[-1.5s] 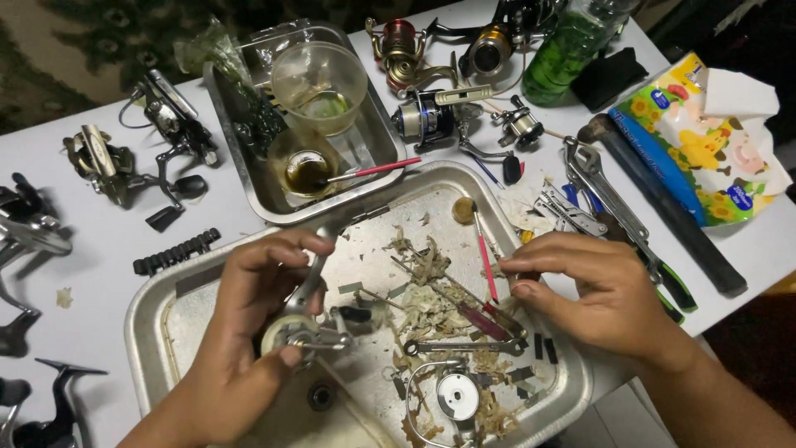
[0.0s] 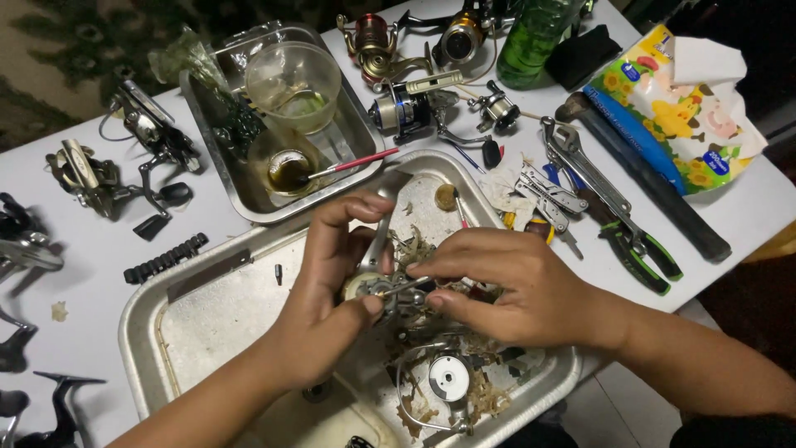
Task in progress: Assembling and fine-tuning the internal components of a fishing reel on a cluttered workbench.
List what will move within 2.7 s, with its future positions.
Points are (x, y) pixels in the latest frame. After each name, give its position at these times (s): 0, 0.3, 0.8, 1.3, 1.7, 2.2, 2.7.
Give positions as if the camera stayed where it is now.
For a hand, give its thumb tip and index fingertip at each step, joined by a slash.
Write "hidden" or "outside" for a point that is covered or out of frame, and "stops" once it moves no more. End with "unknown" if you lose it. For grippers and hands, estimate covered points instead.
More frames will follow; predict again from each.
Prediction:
silver fishing reel body with shaft: (372, 285) (402, 268) (418, 254) (411, 259) (397, 264) (381, 263) (385, 245)
left hand: (380, 295)/(378, 222) (390, 281)/(402, 194) (418, 267)/(421, 185) (425, 277)/(421, 194) (398, 277)/(408, 207) (384, 264)/(390, 196) (388, 240)/(395, 172)
right hand: (428, 304)/(412, 274) (430, 285)/(418, 259) (443, 276)/(434, 245) (438, 274)/(426, 248) (427, 278)/(410, 254) (411, 278)/(395, 253) (415, 267)/(413, 249)

